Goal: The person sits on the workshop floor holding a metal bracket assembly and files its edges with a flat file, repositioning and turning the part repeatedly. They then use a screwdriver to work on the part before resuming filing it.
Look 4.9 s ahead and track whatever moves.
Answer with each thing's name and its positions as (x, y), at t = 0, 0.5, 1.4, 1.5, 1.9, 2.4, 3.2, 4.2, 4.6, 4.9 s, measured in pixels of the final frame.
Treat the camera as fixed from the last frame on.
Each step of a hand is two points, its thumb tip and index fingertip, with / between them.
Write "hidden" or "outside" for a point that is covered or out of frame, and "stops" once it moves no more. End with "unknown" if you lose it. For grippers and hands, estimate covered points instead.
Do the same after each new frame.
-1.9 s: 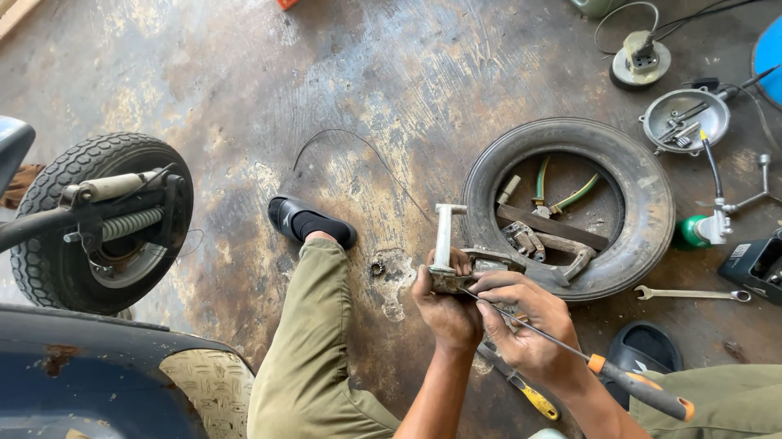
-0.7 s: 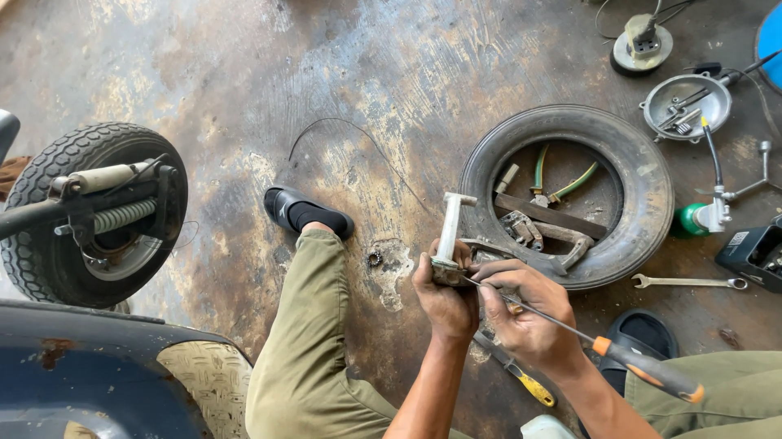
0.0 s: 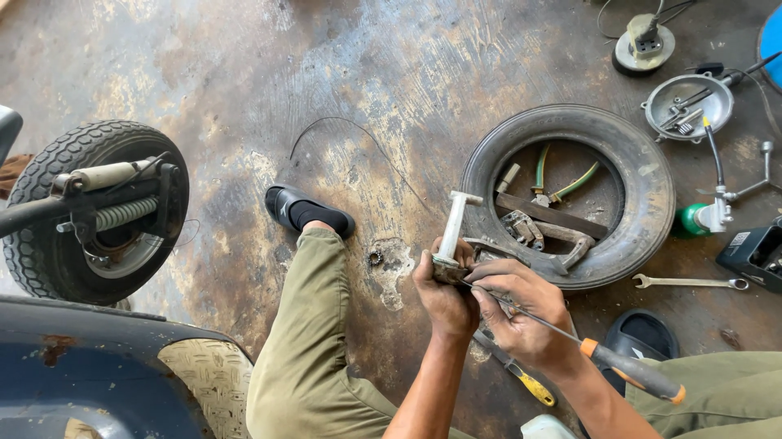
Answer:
metal bracket assembly with cable: (456, 257) (458, 259) (461, 258) (462, 257) (465, 255) (468, 254) (473, 250) (483, 253) (483, 250) (492, 264)
screwdriver with orange and grey handle: (580, 341) (580, 339) (589, 343) (582, 341) (571, 331) (541, 340) (498, 375) (545, 344) (525, 368) (517, 399)
left hand: (426, 255)/(459, 253) (429, 255)/(459, 259) (422, 248)/(466, 248) (425, 247)/(466, 245) (435, 244)/(468, 243) (437, 243)/(475, 247) (438, 247)/(480, 252) (441, 243)/(486, 249) (441, 240)/(490, 247) (431, 233)/(482, 245)
right hand: (474, 298)/(477, 289) (469, 298)/(472, 288) (495, 289)/(498, 280) (488, 290)/(494, 282) (489, 281)/(487, 274) (492, 279)/(499, 281) (486, 277)/(491, 268) (493, 270)/(490, 262) (499, 266)/(497, 264) (522, 250)/(522, 261)

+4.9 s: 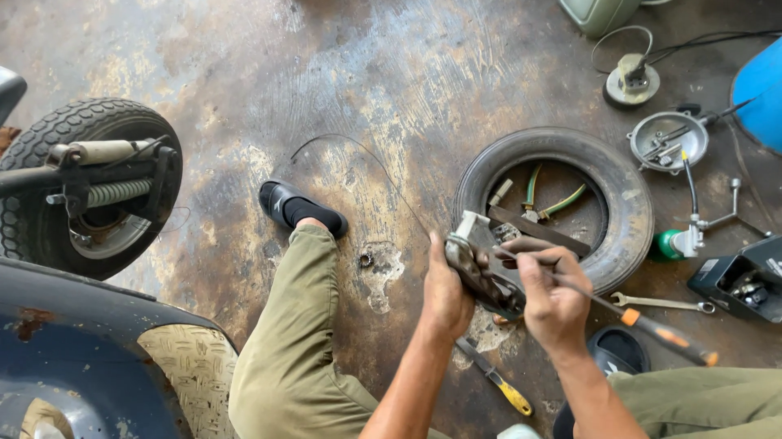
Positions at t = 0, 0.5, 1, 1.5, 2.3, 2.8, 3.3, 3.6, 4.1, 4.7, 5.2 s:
metal bracket assembly with cable: (483, 266) (423, 254) (415, 238) (423, 239) (459, 245) (489, 285) (495, 288) (496, 291) (492, 281) (485, 263) (481, 269)
screwdriver with orange and grey handle: (615, 309) (499, 282) (398, 326) (398, 326) (398, 326) (398, 326) (398, 326) (398, 326) (398, 326) (398, 326) hidden
flat file with yellow and black handle: (492, 374) (492, 374) (492, 374) (485, 358) (520, 334) (509, 348) (476, 344) (470, 344) (505, 320) (475, 314) (475, 330)
left hand: (427, 231)/(475, 247) (394, 227)/(415, 228) (401, 215)/(415, 206) (412, 230)/(427, 211) (448, 238)/(439, 221) (486, 260)/(487, 227) (492, 261)/(483, 220) (492, 262)/(484, 225) (484, 252)/(473, 220) stops
right hand: (517, 252)/(515, 263) (505, 305)/(521, 300) (516, 312)/(515, 294) (497, 346)/(490, 319) (555, 279)/(550, 247) (541, 284)/(541, 257) (525, 285)/(528, 241) (523, 287)/(522, 258) (558, 263)/(540, 249) (542, 300)/(536, 242) (538, 312)/(528, 263)

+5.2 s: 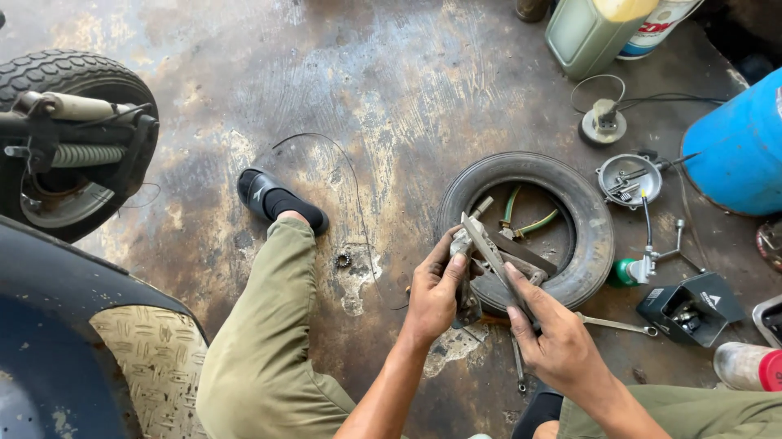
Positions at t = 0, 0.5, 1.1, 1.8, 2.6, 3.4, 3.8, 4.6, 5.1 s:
metal bracket assembly with cable: (463, 273) (469, 275) (465, 273) (463, 270) (472, 270) (481, 273) (485, 268) (478, 271) (473, 269)
flat file with yellow and black handle: (514, 293) (521, 289) (521, 291) (515, 292) (537, 279) (550, 271) (551, 273) (529, 300) (515, 306)
left hand: (464, 259)/(463, 227) (469, 263)/(469, 230) (478, 268)/(464, 231) (477, 266)/(463, 236) (489, 283)/(481, 244) (502, 287)/(482, 266) (497, 278)/(485, 257) (482, 272)/(477, 255) (476, 274)/(472, 254)
right hand: (512, 316)/(509, 270) (520, 310)/(517, 265) (524, 310)/(511, 268) (514, 307)/(504, 270) (532, 295)/(535, 257) (535, 281)/(547, 248) (537, 276)/(545, 248) (513, 312)/(520, 259) (509, 309)/(502, 270)

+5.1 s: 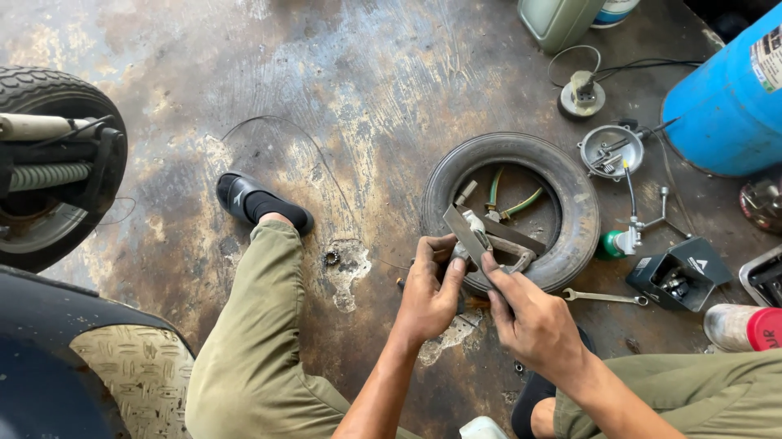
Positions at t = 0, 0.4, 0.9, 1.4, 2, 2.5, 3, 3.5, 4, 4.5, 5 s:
flat file with yellow and black handle: (501, 293) (499, 274) (505, 290) (497, 281) (522, 267) (502, 269) (504, 287) (500, 273) (498, 290) (499, 292) (519, 254)
left hand: (460, 264)/(455, 243) (467, 268)/(461, 249) (462, 263)/(455, 245) (463, 263)/(455, 246) (476, 275)/(462, 253) (472, 275)/(459, 254) (465, 269)/(455, 251) (468, 275)/(457, 253) (464, 278)/(452, 258) (465, 278)/(453, 257) (468, 268)/(457, 252)
right hand: (496, 297)/(485, 258) (493, 281)/(482, 243) (498, 294)/(486, 256) (495, 287)/(480, 247) (509, 277)/(513, 235) (493, 278)/(483, 246) (499, 293)/(485, 260) (491, 279)/(478, 241) (496, 293)/(482, 256) (491, 291)/(481, 255) (508, 255)/(499, 243)

